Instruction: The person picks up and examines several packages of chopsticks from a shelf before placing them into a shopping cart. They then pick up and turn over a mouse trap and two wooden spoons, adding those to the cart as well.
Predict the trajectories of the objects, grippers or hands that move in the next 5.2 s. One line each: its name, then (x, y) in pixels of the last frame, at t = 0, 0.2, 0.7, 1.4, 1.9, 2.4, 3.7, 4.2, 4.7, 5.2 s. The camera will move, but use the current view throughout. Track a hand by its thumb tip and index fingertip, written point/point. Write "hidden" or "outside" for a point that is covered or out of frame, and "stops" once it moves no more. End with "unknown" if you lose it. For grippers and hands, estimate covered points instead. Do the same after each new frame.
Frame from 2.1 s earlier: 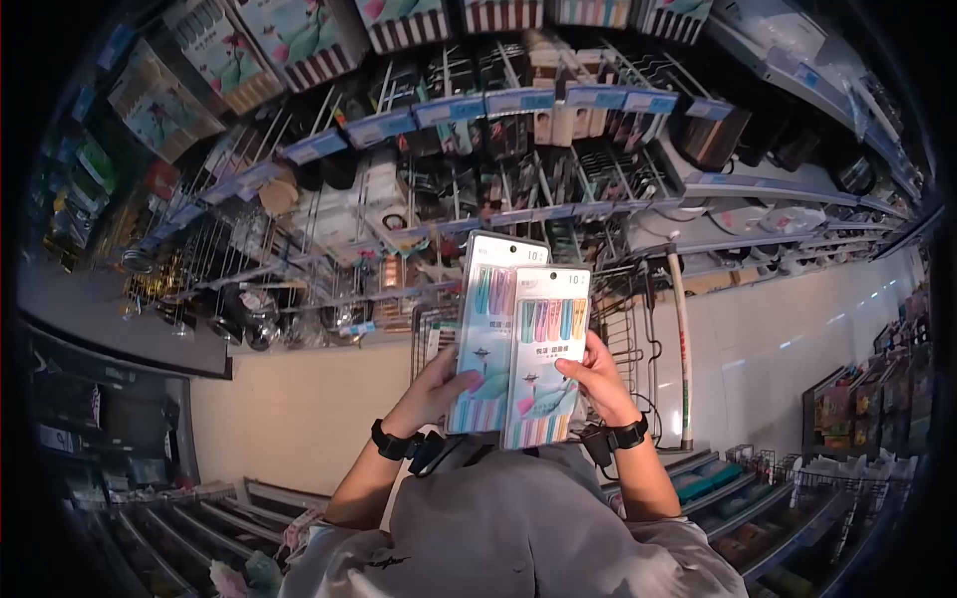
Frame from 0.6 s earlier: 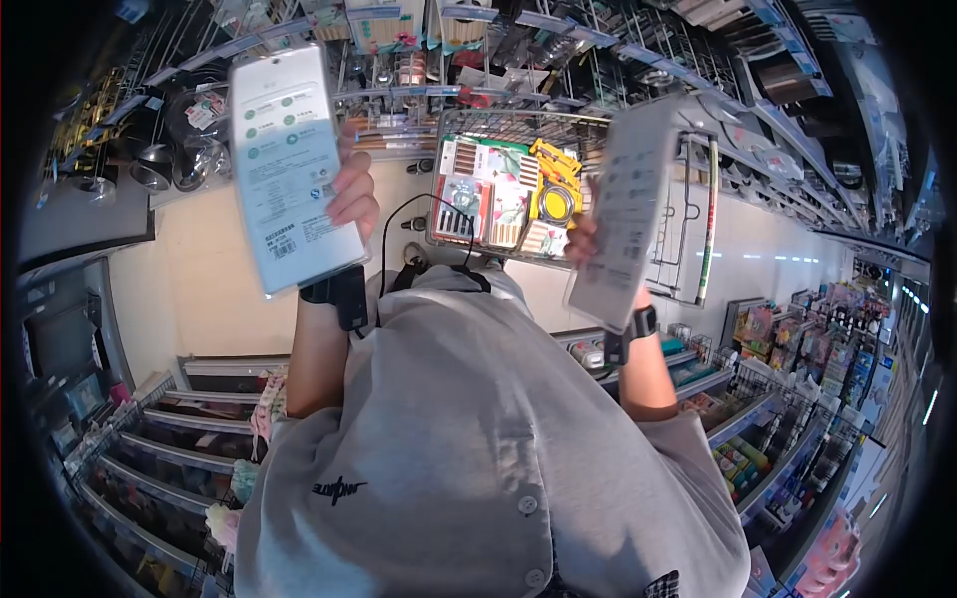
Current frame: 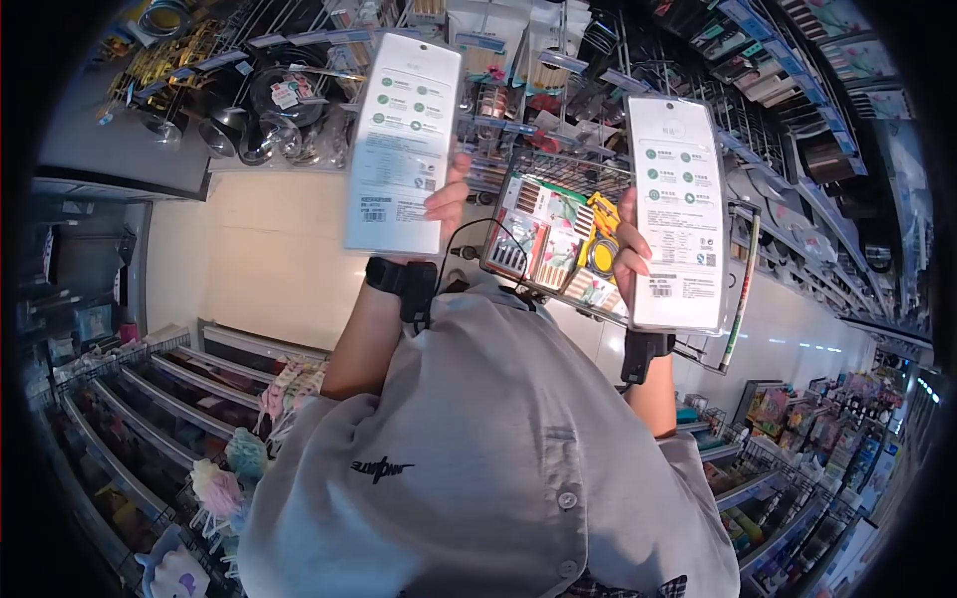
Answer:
pastel chopsticks pack: (404, 147) (369, 155) (292, 205) (310, 199) (374, 202) (484, 185) (767, 264) (774, 278) (758, 269) (777, 274)
pastel chopsticks pack: (676, 212) (688, 200) (583, 166) (609, 170) (588, 191) (652, 245) (799, 315) (798, 322) stops
left hand: (401, 149)/(457, 146) (371, 164)/(420, 145) (300, 218)/(338, 173) (313, 217)/(373, 185) (372, 212)/(446, 194) (487, 204)/(556, 228) (755, 272)/(773, 286) (770, 277)/(775, 291) (756, 268)/(763, 282) (777, 269)/(779, 285)
right hand: (693, 218)/(645, 183) (700, 206)/(655, 160) (602, 166)/(546, 151) (652, 188)/(556, 190) (619, 215)/(551, 199) (664, 273)/(614, 246) (793, 319)/(781, 324) (791, 320)/(784, 335) (790, 327)/(790, 303) (794, 326)/(799, 308)

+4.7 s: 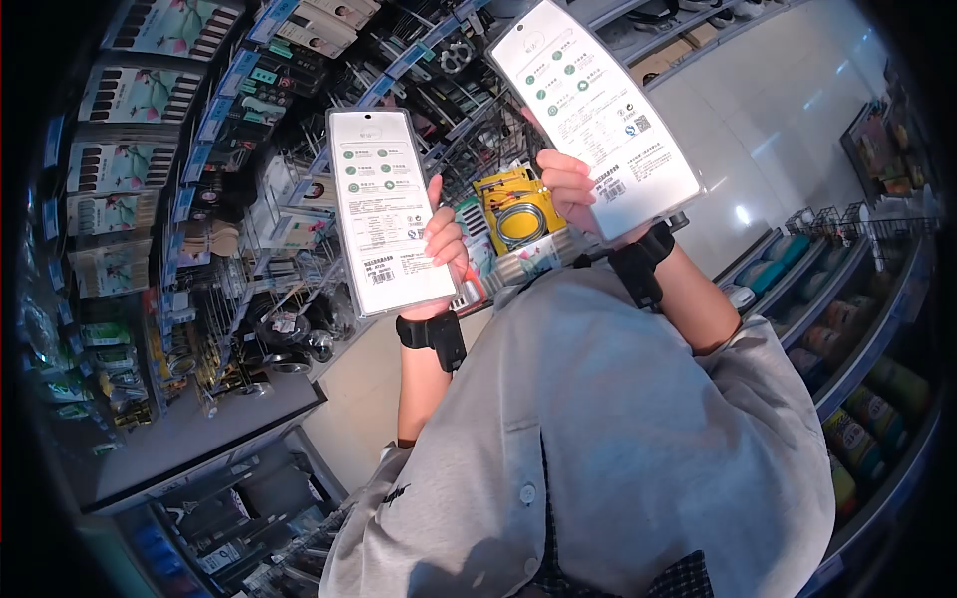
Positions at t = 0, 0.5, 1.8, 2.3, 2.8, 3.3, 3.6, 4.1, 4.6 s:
pastel chopsticks pack: (387, 212) (375, 204) (396, 173) (429, 187) (459, 202) (439, 216) (344, 164) hidden hidden
pastel chopsticks pack: (595, 123) (593, 118) (469, 171) (455, 173) (478, 226) (460, 240) (417, 216) (474, 240) (492, 275)
left hand: (394, 208)/(444, 181) (368, 205)/(438, 168) (432, 214)/(410, 198) (464, 228)/(421, 200) (434, 248)/(403, 225) (436, 251)/(414, 231) (440, 251)/(406, 230) (466, 268)/(456, 263) (483, 286)/(486, 289)
right hand: (579, 135)/(524, 122) (579, 126)/(524, 117) (498, 174)/(494, 137) (490, 188)/(482, 134) (471, 205)/(463, 178) (481, 208)/(467, 178) (474, 221)/(455, 173) (487, 239)/(480, 204) (489, 260)/(477, 242)

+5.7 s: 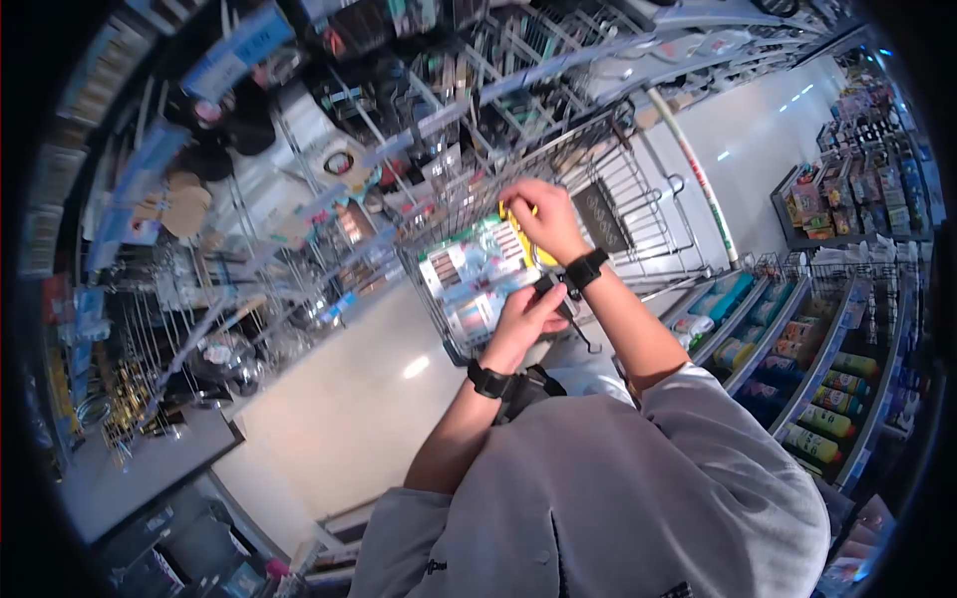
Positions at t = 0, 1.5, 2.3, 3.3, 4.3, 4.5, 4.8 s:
black and gold chopsticks pack: hidden hidden hidden (729, 195) (484, 460) (473, 467) (476, 472)
right hand: (517, 199)/(507, 197) outside unknown

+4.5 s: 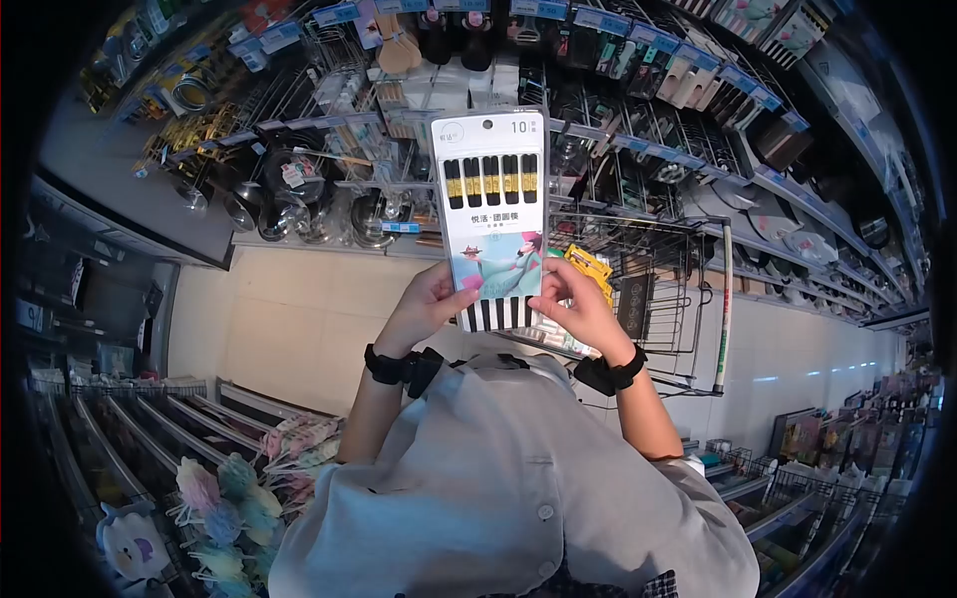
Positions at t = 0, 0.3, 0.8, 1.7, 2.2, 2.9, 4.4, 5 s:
black and gold chopsticks pack: (492, 224) (496, 225) (489, 242) (473, 251) (471, 262) (491, 267) (480, 261) (479, 261)
left hand: (476, 290)/(481, 262) (467, 299)/(472, 264) (478, 298)/(487, 259) (460, 322)/(455, 275) (450, 291)/(457, 266) (452, 293)/(456, 278) (418, 284)/(442, 261) (439, 265)/(446, 248)
right hand: (534, 302)/(536, 268) (527, 289)/(532, 261) (493, 299)/(516, 236) (481, 337)/(475, 253) (498, 340)/(471, 284) (498, 277)/(495, 256) (510, 317)/(487, 285) (524, 292)/(504, 294)

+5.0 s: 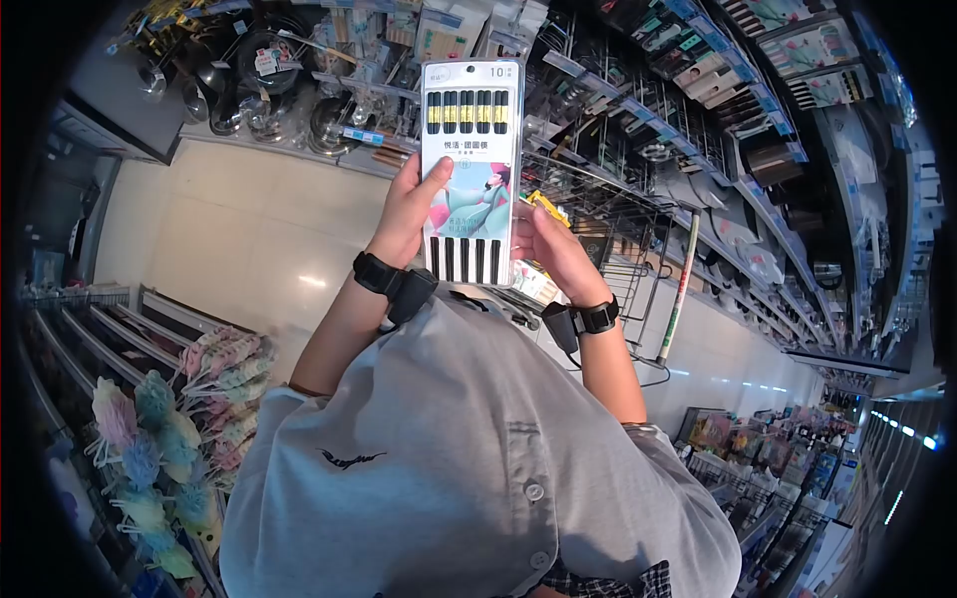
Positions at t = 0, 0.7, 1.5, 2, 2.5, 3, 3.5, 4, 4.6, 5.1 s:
black and gold chopsticks pack: (471, 173) (481, 198) (551, 268) (531, 275) stops
wire shopping cart: (565, 251) (565, 251) (565, 251) (561, 241) (538, 239) (526, 246) (503, 252) (486, 252) (557, 254) (557, 254)
left hand: (448, 160)/(455, 146) (463, 184)/(468, 178) (556, 261)/(554, 258) (543, 257)/(533, 261) (468, 287)/(463, 278) (445, 300)/(451, 279) (410, 234)/(412, 231) (299, 43)/(309, 42) outside outside
right hand: (535, 210)/(504, 210) (589, 261)/(572, 257) (627, 286)/(624, 277) (671, 307)/(685, 298) (663, 312)/(676, 297) (643, 312)/(665, 309) (629, 330)/(640, 325) (627, 319)/(652, 308) outside outside

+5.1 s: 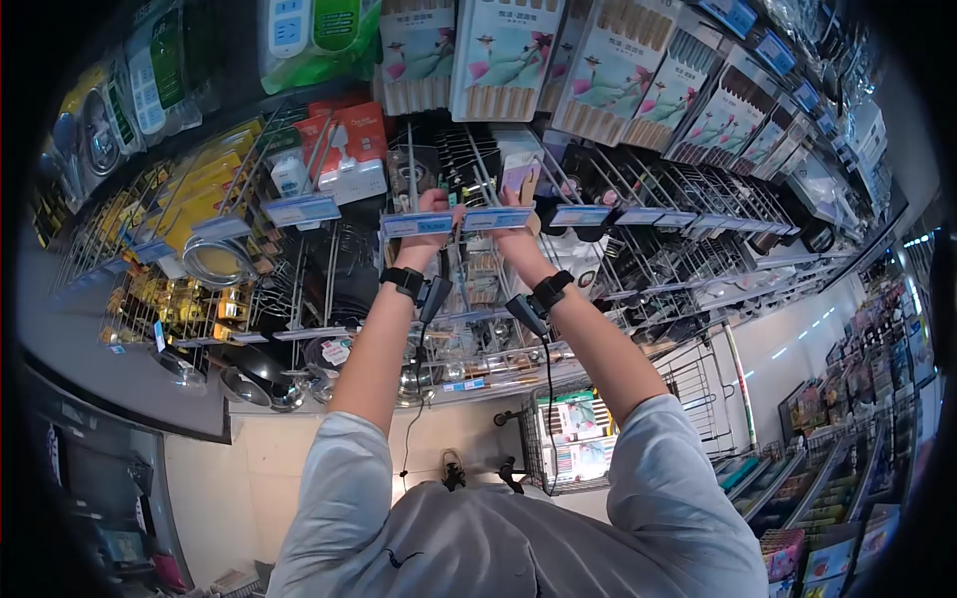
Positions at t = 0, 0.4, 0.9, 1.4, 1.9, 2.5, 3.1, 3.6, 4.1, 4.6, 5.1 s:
metal mouse trap on black card: (476, 187) (481, 232) (517, 317) (642, 408) (732, 459) (752, 465) (734, 437) (709, 419) (699, 424) stops
left hand: (461, 208)/(448, 197) (460, 218)/(459, 218) (488, 292)/(500, 296) (634, 398)/(634, 394) (728, 462)/(722, 455) (743, 480)/(739, 477) (727, 448)/(720, 437) (694, 469)/(688, 459) (679, 476)/(673, 469) stops
right hand: (482, 223)/(510, 184) (502, 233)/(503, 209) (541, 305)/(537, 280) (652, 428)/(668, 401) (733, 479)/(745, 461) (752, 483)/(762, 465) (731, 475)/(737, 467) (706, 465)/(691, 449) (696, 474)/(687, 461) (694, 480)/(684, 470) (695, 481)/(685, 470)

